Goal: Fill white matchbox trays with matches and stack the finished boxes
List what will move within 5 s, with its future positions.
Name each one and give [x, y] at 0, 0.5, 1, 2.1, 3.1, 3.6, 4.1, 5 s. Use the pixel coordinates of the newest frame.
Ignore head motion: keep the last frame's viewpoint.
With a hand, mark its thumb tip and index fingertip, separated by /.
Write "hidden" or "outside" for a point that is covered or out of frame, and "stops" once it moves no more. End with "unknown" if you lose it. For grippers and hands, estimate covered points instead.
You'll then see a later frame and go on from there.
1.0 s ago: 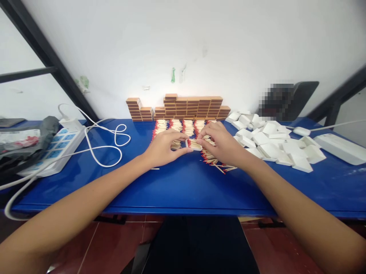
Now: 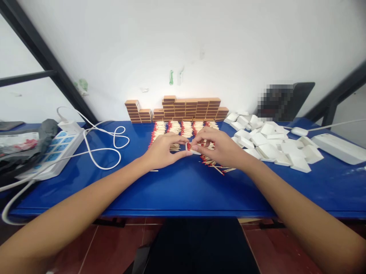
white matchbox tray filled with matches: [193, 148] [194, 148] [194, 147] [181, 132] [180, 129] [180, 130] [179, 131] hidden
brown matchbox sleeve: [214, 100] [214, 100] [214, 100] [216, 98] [193, 124] [192, 126] [189, 128] [182, 127]
left hand: [192, 154]/[191, 145] [193, 153]/[191, 145] [192, 153]/[190, 145] [179, 138]/[175, 130] [179, 135]/[174, 128] [180, 137]/[175, 129] [181, 138]/[176, 129] [178, 137]/[174, 127]
right hand: [191, 147]/[193, 149] [193, 143]/[196, 144] [195, 142]/[197, 145] [220, 96]/[224, 106] [197, 119]/[202, 132] [198, 121]/[201, 130] [194, 126]/[198, 132] [190, 129]/[185, 129]

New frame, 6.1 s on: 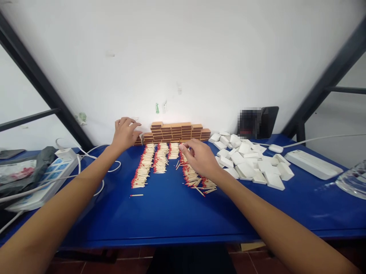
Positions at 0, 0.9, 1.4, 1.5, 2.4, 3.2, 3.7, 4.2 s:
white matchbox tray: hidden [215, 150] [171, 163] [171, 164] [176, 163] [174, 162] [175, 162] [179, 169]
small bunch of red-tipped matches: hidden hidden hidden hidden hidden hidden [197, 180] [179, 165]
left hand: [140, 130]/[141, 126] [159, 156]/[163, 153] [173, 168]/[173, 152] [172, 166]/[172, 154] [176, 170]/[174, 158] [173, 168]/[170, 159] [173, 169]/[170, 160] [178, 176]/[175, 166]
right hand: [181, 145]/[183, 152] [208, 153]/[215, 152] [171, 168]/[167, 162] [169, 170]/[166, 163] [177, 162]/[180, 165] [204, 185]/[204, 186] [197, 184]/[201, 185] [178, 169]/[185, 169]

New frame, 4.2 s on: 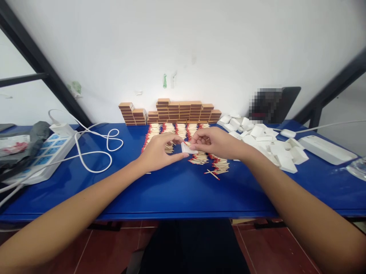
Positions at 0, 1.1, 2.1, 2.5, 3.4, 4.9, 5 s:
right hand: [189, 148]/[194, 149] [201, 152]/[206, 154] [201, 162]/[203, 164] [201, 160]/[201, 163] [201, 159]/[202, 161] [208, 161]/[207, 161] [208, 162]/[207, 163]

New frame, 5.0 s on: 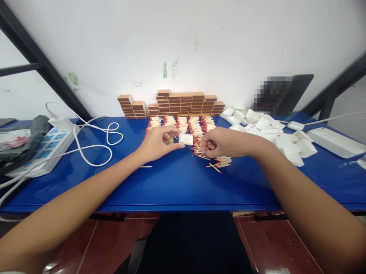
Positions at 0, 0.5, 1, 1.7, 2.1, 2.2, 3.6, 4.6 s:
small bunch of red-tipped matches: hidden [201, 154] [203, 152] [192, 142] [192, 141] [191, 140] hidden hidden
right hand: [210, 155]/[208, 156] [210, 157]/[210, 158] [211, 156]/[212, 156] [197, 145]/[200, 147] [196, 141]/[200, 144] [197, 141]/[201, 142] [211, 165]/[220, 169] [211, 157]/[202, 155]

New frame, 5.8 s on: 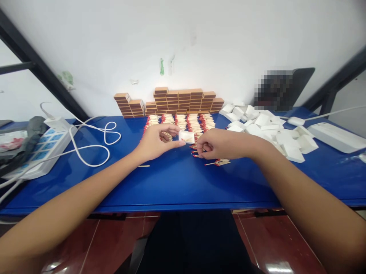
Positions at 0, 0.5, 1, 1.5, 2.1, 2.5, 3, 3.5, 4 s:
small bunch of red-tipped matches: hidden hidden [198, 154] [201, 144] [193, 135] [193, 133] [189, 136] stops
right hand: [204, 158]/[208, 158] [205, 155]/[205, 156] [209, 158]/[209, 157] [212, 151]/[212, 152] [196, 140]/[201, 140] [196, 137]/[200, 138] [192, 139]/[196, 139] [192, 138]/[195, 141] [190, 140]/[200, 142]

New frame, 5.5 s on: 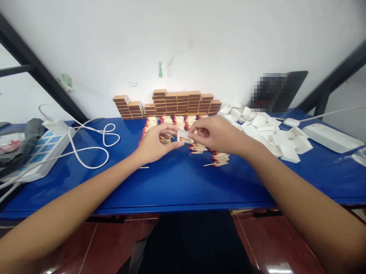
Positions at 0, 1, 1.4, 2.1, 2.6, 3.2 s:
red-tipped match: hidden hidden hidden [194, 160] [193, 159] [186, 159]
right hand: [190, 136]/[193, 140] [206, 155]/[207, 156] [206, 158]/[207, 161] [202, 160]/[205, 161] [203, 162]/[204, 162] [195, 163]/[195, 164]

